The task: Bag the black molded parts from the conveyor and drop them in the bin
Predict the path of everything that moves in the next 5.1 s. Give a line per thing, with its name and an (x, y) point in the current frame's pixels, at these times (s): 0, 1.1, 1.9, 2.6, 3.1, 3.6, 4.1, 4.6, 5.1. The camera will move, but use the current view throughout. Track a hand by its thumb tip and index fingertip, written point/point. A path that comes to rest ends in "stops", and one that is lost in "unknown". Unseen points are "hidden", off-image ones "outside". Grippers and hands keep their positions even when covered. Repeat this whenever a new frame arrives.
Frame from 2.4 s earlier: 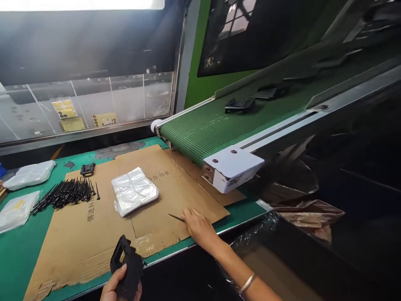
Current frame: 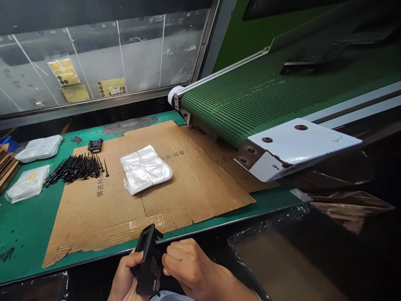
black molded frame part: (147, 259) (145, 275) (136, 274) (155, 282) (155, 279) (159, 256) (141, 265) (140, 270) (143, 263)
thin black plastic rod: (160, 267) (161, 255) (163, 261) (164, 266) (167, 248) (165, 257) (163, 268) (159, 263) (156, 259)
left hand: (146, 254)/(145, 256) (138, 272)/(141, 249) (140, 267)/(135, 252) (151, 270)/(146, 248) (149, 268)/(145, 246) (147, 249)/(129, 219) (136, 242)/(140, 225) (138, 247)/(141, 232) (135, 248)/(132, 228)
right hand: (164, 263)/(173, 278) (169, 254)/(178, 272) unknown

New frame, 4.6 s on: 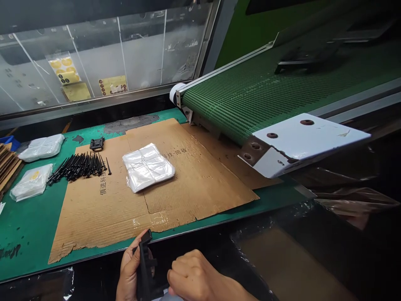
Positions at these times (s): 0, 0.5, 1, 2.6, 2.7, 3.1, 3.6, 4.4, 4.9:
black molded frame part: (145, 266) (149, 259) (131, 262) hidden (146, 213) stops
thin black plastic rod: (167, 258) (163, 254) (181, 199) (207, 186) stops
clear plastic bag: hidden hidden hidden (151, 164) (151, 164) (151, 164) (149, 165) (142, 169) (151, 201)
left hand: (142, 243)/(145, 229) (139, 245)/(136, 225) (139, 240)/(149, 229) unknown
right hand: (169, 278)/(181, 296) (166, 252)/(176, 275) (186, 205)/(181, 207) (143, 177)/(146, 177) (142, 174)/(146, 175) (144, 168)/(146, 170) (145, 164)/(146, 167) (148, 162)/(147, 168) (161, 202)/(167, 208)

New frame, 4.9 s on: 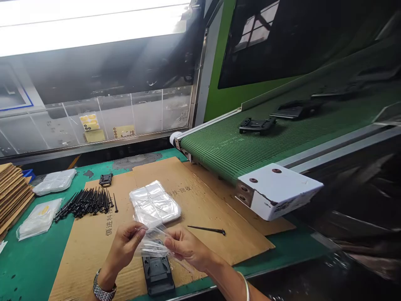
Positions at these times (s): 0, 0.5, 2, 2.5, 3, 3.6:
black molded frame part: (157, 271) (157, 271) (169, 291) (153, 278) (147, 268) (158, 271)
clear plastic bag: (157, 242) (169, 280) (127, 251) (137, 262) (146, 265) (171, 281)
left hand: (142, 227)/(145, 228) (159, 262)/(160, 278) (117, 259)/(119, 251) (133, 278)/(133, 268) (163, 283)/(166, 276) unknown
right hand: (166, 241)/(173, 251) (157, 275)/(175, 284) (182, 293)/(182, 293) (163, 278)/(166, 285) (165, 271)/(163, 273) (169, 264)/(172, 269)

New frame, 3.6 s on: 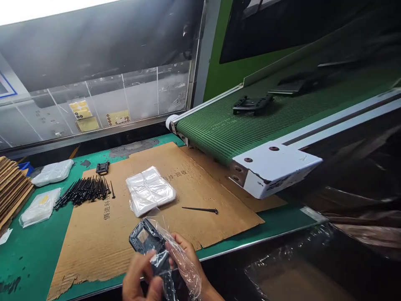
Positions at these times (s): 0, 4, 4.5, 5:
thin black plastic rod: (200, 209) hidden (198, 211) (174, 238)
black molded frame part: (253, 105) (165, 198) hidden hidden
right hand: (162, 241)/(165, 245) (174, 202)/(177, 203) (200, 212)/(193, 208) (180, 237)/(179, 250)

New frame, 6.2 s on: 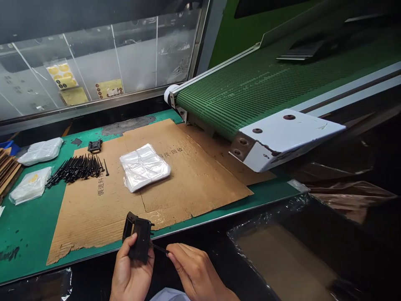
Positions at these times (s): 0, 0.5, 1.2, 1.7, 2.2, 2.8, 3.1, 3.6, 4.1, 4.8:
thin black plastic rod: (163, 250) (167, 255) (172, 256) (178, 226) (173, 256) (176, 258) (177, 260) (179, 252) (180, 260) (200, 273)
black molded frame part: (137, 237) (138, 239) (142, 238) (153, 251) (151, 256) (150, 257) (152, 256) (160, 281) (159, 286) (157, 281)
left hand: (138, 235)/(137, 231) (140, 237)/(138, 230) (142, 240)/(141, 232) (150, 249)/(147, 236) (151, 246)/(151, 222) (153, 245)/(152, 227) (157, 249)/(154, 229) (153, 274)/(153, 252) (155, 279)/(159, 260) (151, 270)/(159, 251)
right hand: (174, 253)/(167, 264) (177, 259)/(168, 267) (176, 258)/(172, 271) (178, 230)/(179, 246) (176, 255)/(178, 271) (179, 282)/(186, 296) (177, 257)/(181, 281) (177, 252)/(186, 272) (175, 264)/(187, 287) (191, 300)/(173, 281)

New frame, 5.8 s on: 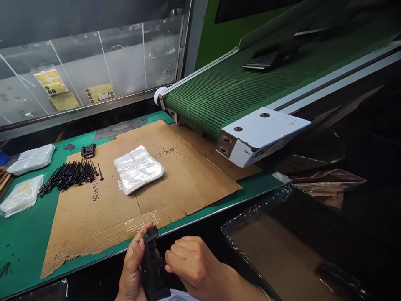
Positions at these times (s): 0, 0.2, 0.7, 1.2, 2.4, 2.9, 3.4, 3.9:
thin black plastic rod: (163, 265) (163, 255) (163, 238) (183, 185) (189, 187) (189, 187) hidden hidden
black molded frame part: (152, 263) (149, 261) (148, 256) (130, 261) (149, 205) stops
clear plastic bag: hidden hidden hidden hidden (139, 167) (139, 167) (133, 164) (129, 180)
left hand: (143, 238)/(148, 225) (141, 235)/(143, 221) (140, 244)/(139, 221) (135, 240)/(147, 235) (143, 210)/(145, 205) (130, 179)/(132, 170) (139, 181)/(142, 175) (126, 183)/(128, 189)
right hand: (166, 259)/(176, 275) (171, 276)/(182, 295) (167, 237)/(170, 256) (194, 192)/(184, 186) (140, 176)/(140, 177) (134, 172)/(138, 173) (123, 146)/(125, 154) (129, 187)/(140, 188)

